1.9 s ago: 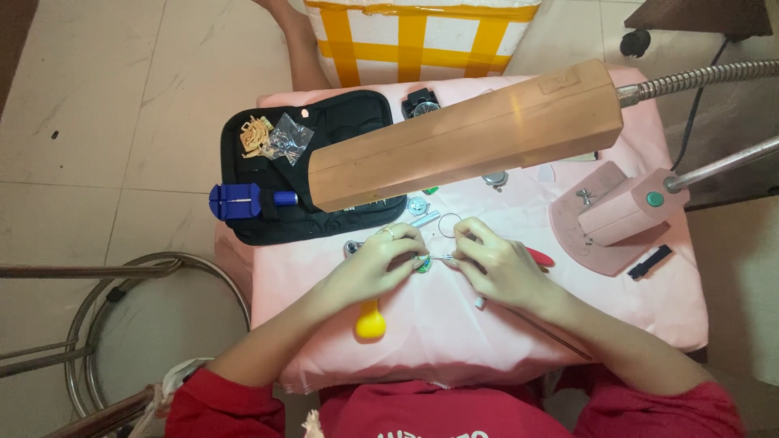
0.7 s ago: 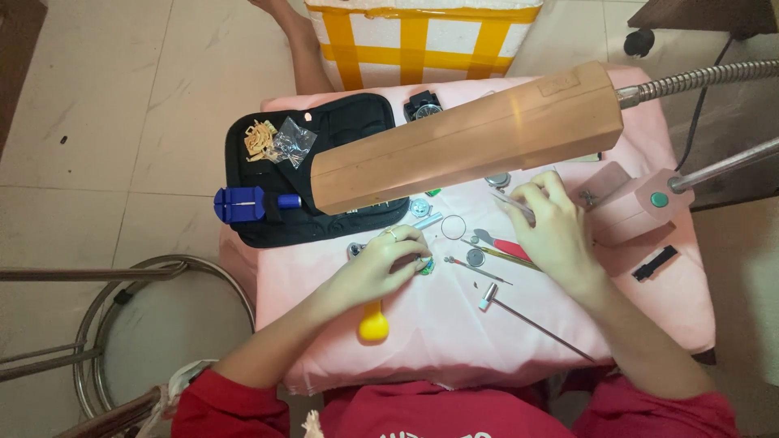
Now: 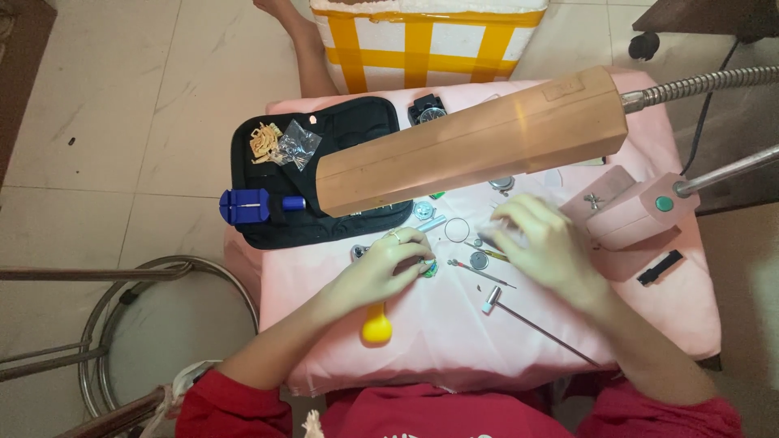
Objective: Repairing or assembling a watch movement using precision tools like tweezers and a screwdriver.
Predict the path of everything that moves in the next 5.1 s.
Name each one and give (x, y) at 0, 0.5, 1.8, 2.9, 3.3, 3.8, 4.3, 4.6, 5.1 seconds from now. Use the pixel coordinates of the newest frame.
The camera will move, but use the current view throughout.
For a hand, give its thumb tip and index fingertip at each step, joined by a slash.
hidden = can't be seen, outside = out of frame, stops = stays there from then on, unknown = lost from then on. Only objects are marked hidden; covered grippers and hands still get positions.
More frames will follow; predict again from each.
small precision screwdriver: (482, 274) hidden (481, 262) (457, 253) (455, 253) stops
right hand: (493, 233)/(493, 220) (468, 268)/(465, 263) (472, 263)/(468, 257) (452, 256)/(445, 252) (450, 258)/(445, 255) stops

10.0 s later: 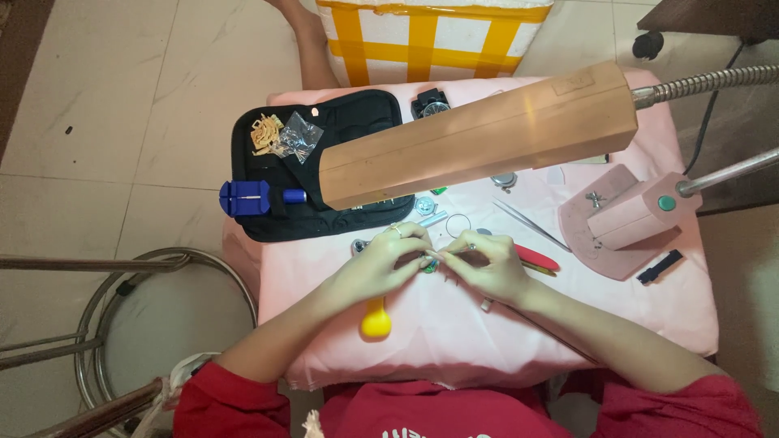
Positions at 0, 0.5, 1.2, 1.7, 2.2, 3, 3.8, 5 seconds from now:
small precision screwdriver: (456, 252) (454, 253) (451, 248) (448, 244) (449, 245) (450, 247) (440, 248) (448, 256)
right hand: (441, 255)/(442, 259) (441, 253)/(444, 259) (440, 250)/(445, 256) (437, 252)/(439, 251) (442, 244)/(444, 249) (445, 246)/(446, 248) (445, 248)/(440, 243) (443, 254)/(448, 253)

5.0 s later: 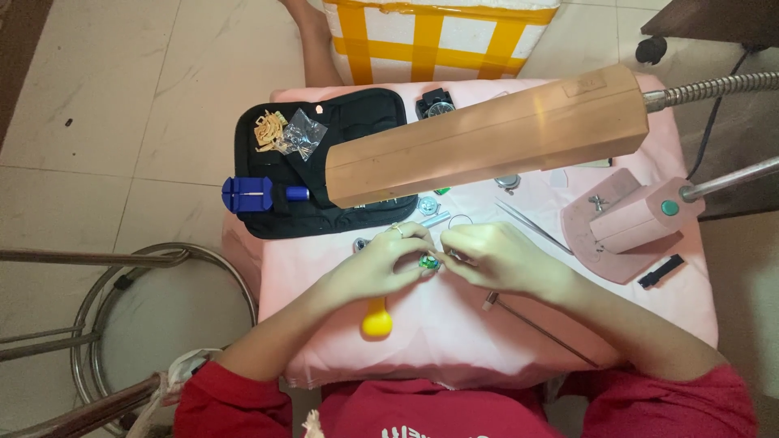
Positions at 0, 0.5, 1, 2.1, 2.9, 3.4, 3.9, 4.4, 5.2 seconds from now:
right hand: (447, 254)/(452, 253) (445, 253)/(454, 251) (453, 251)/(444, 239) (450, 251)/(446, 248) (460, 250)/(442, 249) (447, 252)/(452, 250) (468, 248)/(454, 249) (464, 257)/(452, 254) (463, 249)/(447, 248)

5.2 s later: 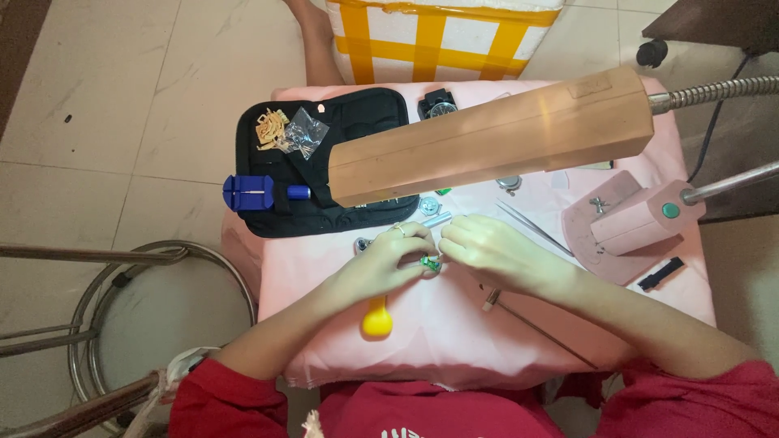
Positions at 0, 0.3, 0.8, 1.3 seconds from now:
left hand: (433, 272)/(437, 257) (433, 272)/(437, 256) (433, 272)/(435, 257) (389, 226)/(390, 208)
right hand: (465, 250)/(449, 249) (461, 253)/(443, 249) (452, 256)/(457, 254) (538, 341)/(514, 330)

